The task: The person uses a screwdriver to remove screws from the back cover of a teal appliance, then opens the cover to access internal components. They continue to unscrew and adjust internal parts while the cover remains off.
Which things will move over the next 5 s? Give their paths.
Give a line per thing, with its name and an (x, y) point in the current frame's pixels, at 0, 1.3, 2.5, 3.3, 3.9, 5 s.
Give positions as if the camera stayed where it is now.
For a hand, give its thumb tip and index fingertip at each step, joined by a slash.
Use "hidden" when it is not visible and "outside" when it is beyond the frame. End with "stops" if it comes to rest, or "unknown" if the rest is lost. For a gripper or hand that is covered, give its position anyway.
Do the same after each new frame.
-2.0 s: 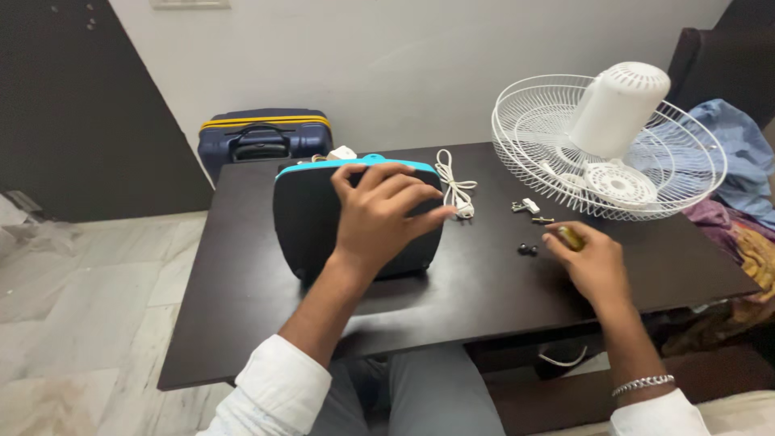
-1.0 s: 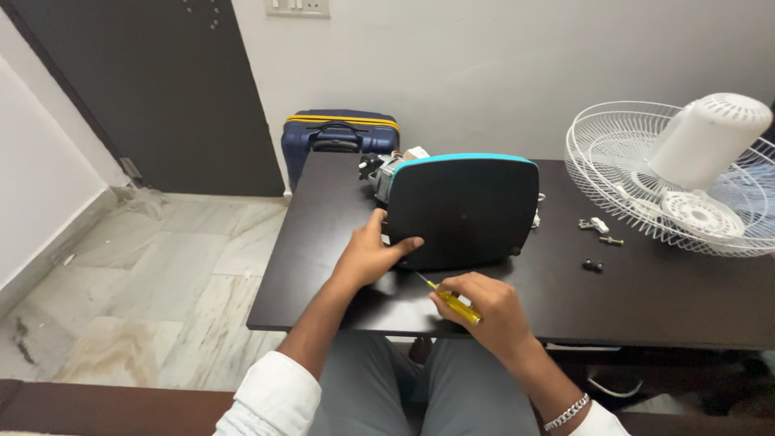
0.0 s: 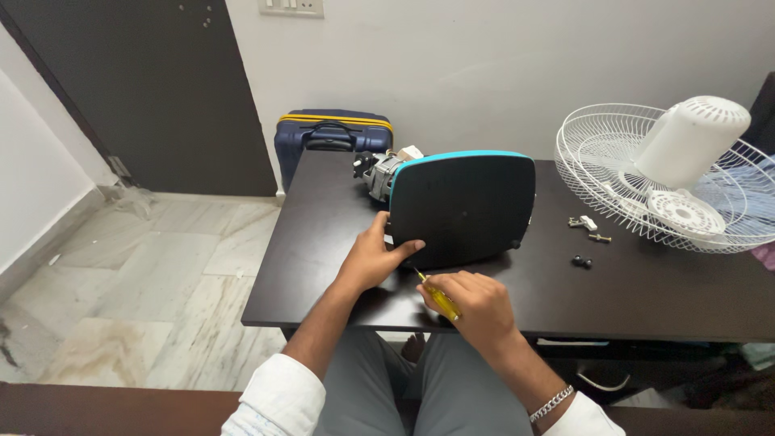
yellow screwdriver: (437, 296) (422, 288) (393, 278) stops
left hand: (422, 245)/(398, 223) (413, 270)/(413, 241) (394, 266)/(396, 254) (395, 266)/(400, 248) (392, 269)/(399, 258) (390, 268)/(392, 254)
right hand: (420, 290)/(432, 284) (407, 285)/(416, 274) (394, 315)/(378, 296) (389, 307)/(389, 290) (387, 303)/(384, 285) (399, 316)/(388, 306)

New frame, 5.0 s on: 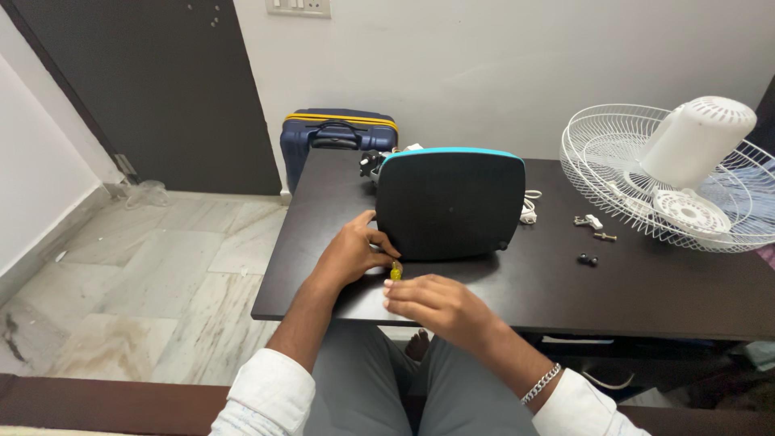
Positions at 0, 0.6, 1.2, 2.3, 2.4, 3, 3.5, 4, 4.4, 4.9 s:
yellow screwdriver: (396, 271) (397, 270) (397, 273) (394, 280) (397, 279) (394, 270) (395, 269) (395, 270) (434, 274) (426, 258)
right hand: (401, 312)/(390, 302) (400, 305)/(385, 294) (393, 304)/(380, 292) (394, 303)/(387, 299) (394, 308)/(384, 301) (393, 304)/(383, 299) (395, 302)/(386, 295) (393, 314)/(380, 314) (422, 265)/(422, 256) (406, 262)/(408, 247)

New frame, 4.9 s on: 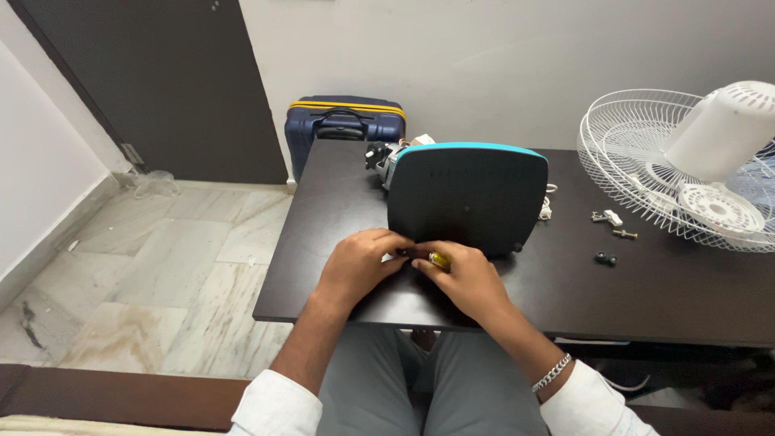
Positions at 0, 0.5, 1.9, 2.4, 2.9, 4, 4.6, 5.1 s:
teal and black fan base: (466, 201) (466, 201) (466, 201) (466, 201) (466, 201) (446, 211) (433, 213) (433, 214)
yellow screwdriver: (437, 259) (430, 260) (551, 249) (649, 267) (641, 267) (545, 307) (522, 301) (518, 305)
black rubber foot with screw: (407, 253) (408, 255) (522, 247) (624, 267) (615, 266) (631, 271) stops
left hand: (403, 260)/(407, 245) (405, 263)/(409, 248) (441, 251)/(439, 237) (510, 183)/(511, 180) (523, 149)/(518, 128) (511, 175)/(490, 163) (498, 170)/(475, 162) (499, 171)/(476, 164)
right hand: (416, 264)/(418, 248) (409, 264)/(416, 250) (524, 250)/(525, 236) (628, 271)/(632, 258) (619, 269)/(625, 250) (528, 296)/(541, 287) (507, 294)/(517, 286) (503, 298)/(514, 293)

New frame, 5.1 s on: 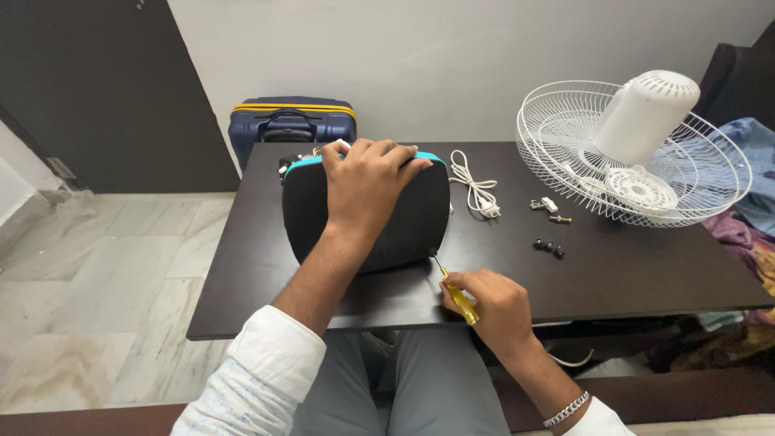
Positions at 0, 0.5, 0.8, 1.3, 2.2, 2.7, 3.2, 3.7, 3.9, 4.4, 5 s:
yellow screwdriver: (457, 294) (451, 293) (456, 286) (454, 283) (457, 276) (447, 273) (449, 282) (455, 265) (460, 264) (440, 284) (456, 283)
left hand: (427, 163)/(406, 157) (426, 163)/(410, 150) (421, 184)/(415, 149) (422, 188)/(416, 151) (419, 184)/(412, 149) stops
right hand: (443, 289)/(452, 283) (438, 288)/(444, 279) (439, 281)/(449, 268) (439, 282)/(446, 271) (451, 279)/(449, 282) (438, 284)/(449, 289) (441, 289)/(450, 271) (457, 280)/(466, 278) (467, 280)/(461, 275) (449, 296)/(448, 277) (451, 288)/(461, 277)

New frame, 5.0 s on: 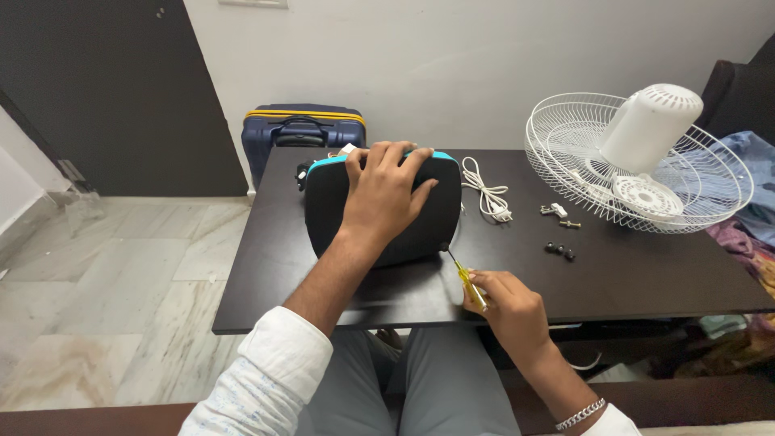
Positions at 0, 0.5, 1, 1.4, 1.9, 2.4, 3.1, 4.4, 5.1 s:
yellow screwdriver: (469, 282) (466, 280) (465, 281) (465, 282) (461, 273) (463, 270) (477, 266) (470, 258) (475, 259)
left hand: (431, 184)/(427, 154) (431, 183)/(426, 152) (445, 237)/(461, 200) (447, 266)/(458, 260) (448, 254)/(475, 242) (393, 158)/(364, 141) (391, 157)/(356, 158) stops
right hand: (464, 288)/(474, 277) (464, 291)/(470, 276) (465, 291)/(472, 273) (466, 290)/(475, 274) (458, 294)/(465, 282) (466, 293)/(463, 280) (482, 282)/(490, 272) (471, 281)/(473, 261) (481, 276)/(490, 265)

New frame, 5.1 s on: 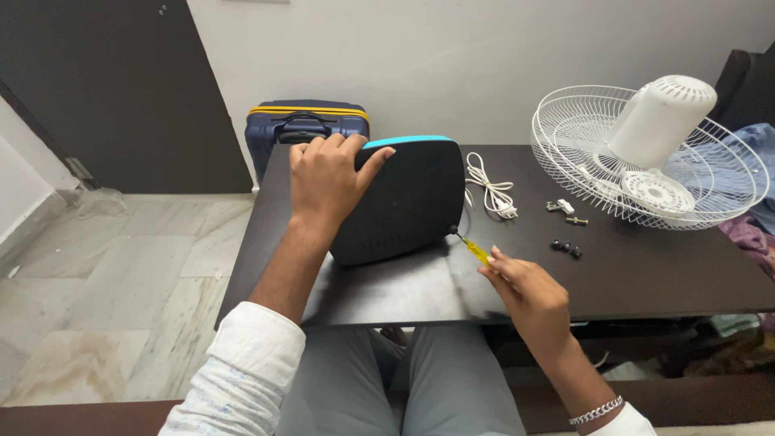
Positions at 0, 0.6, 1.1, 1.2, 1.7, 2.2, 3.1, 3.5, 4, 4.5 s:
right hand: (484, 270)/(493, 260) (479, 276)/(474, 259) (481, 277)/(496, 266) (485, 274)/(494, 265) (484, 275)/(494, 263) (489, 274)/(490, 259) (489, 278)/(485, 264) (486, 276)/(486, 265) (487, 270)/(483, 261) (485, 271)/(490, 256)

